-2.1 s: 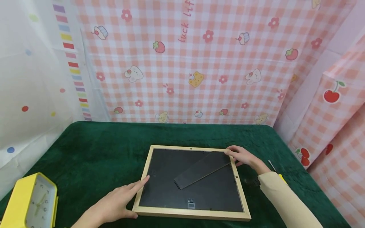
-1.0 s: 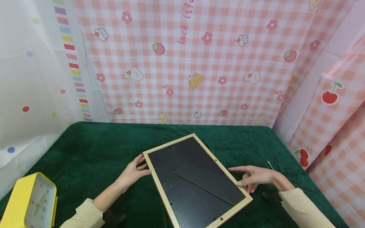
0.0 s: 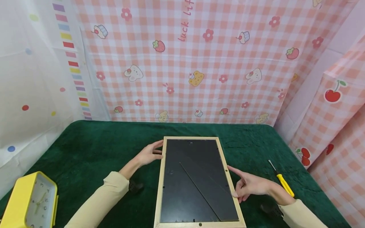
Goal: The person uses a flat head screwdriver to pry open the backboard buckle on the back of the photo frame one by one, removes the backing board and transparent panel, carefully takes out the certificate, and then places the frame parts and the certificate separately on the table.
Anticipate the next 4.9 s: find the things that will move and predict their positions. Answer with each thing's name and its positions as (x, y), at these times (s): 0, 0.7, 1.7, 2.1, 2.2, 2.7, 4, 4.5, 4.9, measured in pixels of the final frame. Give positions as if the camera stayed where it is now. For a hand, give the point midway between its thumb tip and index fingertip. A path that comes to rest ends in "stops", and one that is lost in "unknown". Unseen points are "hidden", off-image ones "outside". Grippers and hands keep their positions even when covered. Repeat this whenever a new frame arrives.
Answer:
yellow-handled screwdriver: (281, 178) (281, 178) (277, 168) (270, 156) (267, 157) (232, 148) (187, 147) (185, 149) (184, 149)
left hand: (163, 146) (163, 155) (163, 157) stops
right hand: (228, 175) (256, 168) (279, 168) (277, 153) (274, 151) (241, 140) (193, 141) (192, 144) (189, 143)

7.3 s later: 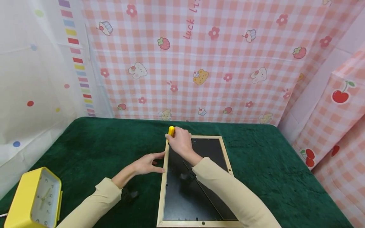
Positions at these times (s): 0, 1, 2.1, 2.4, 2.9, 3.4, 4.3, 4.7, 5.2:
yellow-handled screwdriver: (171, 133) (179, 137) (192, 178) (190, 179) (189, 179) (190, 180) (189, 180) (189, 181) (186, 179)
right hand: (168, 134) (177, 134) (194, 172) (193, 174) (191, 173) (191, 174) (190, 175) (190, 175) (186, 172)

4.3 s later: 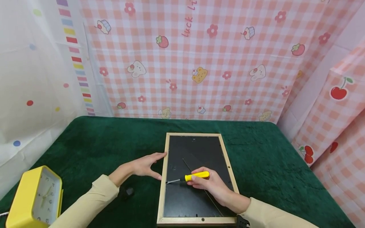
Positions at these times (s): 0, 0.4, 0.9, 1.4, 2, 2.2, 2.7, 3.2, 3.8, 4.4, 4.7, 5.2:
yellow-handled screwdriver: (188, 178) (188, 178) (185, 176) (178, 171) (174, 169) (173, 167) (166, 166) (173, 165) (189, 150) (220, 149) (233, 156) (230, 160)
left hand: (165, 162) (165, 162) (165, 162) (165, 162) (165, 162) (165, 162) (166, 162) (165, 162) (165, 162) (166, 158) (168, 143) (171, 135)
right hand: (190, 173) (189, 172) (185, 170) (176, 167) (171, 168) (168, 168) (163, 170) (168, 167) (188, 147) (220, 143) (230, 150) (228, 154)

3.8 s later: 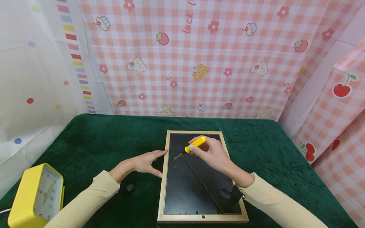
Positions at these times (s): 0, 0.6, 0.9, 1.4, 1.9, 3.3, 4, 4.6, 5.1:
wooden photo frame: (198, 174) (198, 174) (198, 174) (199, 174) (190, 169) (195, 174) (204, 180) stops
yellow-handled screwdriver: (190, 148) (220, 147) (234, 154) (231, 158) (243, 183) (254, 170) (248, 150) (250, 136) (204, 157)
left hand: (166, 160) (166, 156) (168, 141) (171, 133) (156, 133) (147, 152) (150, 194) (155, 153) (163, 145)
right hand: (189, 145) (220, 141) (231, 148) (228, 152) (236, 171) (247, 157) (239, 140) (245, 126) (206, 150)

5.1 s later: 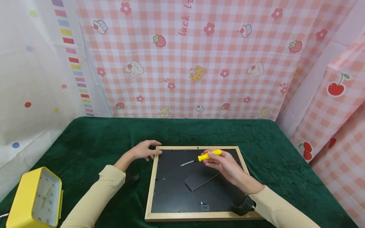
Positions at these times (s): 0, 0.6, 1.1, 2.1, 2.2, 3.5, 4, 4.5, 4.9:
yellow-handled screwdriver: (202, 158) (179, 174) (179, 174) (178, 176) (177, 175) (177, 176) (177, 176) (173, 174) (167, 170)
left hand: (161, 146) (162, 149) (161, 149) (158, 153) stops
right hand: (204, 150) (181, 168) (182, 168) (180, 171) (181, 170) (181, 170) (179, 171) (173, 169) (165, 167)

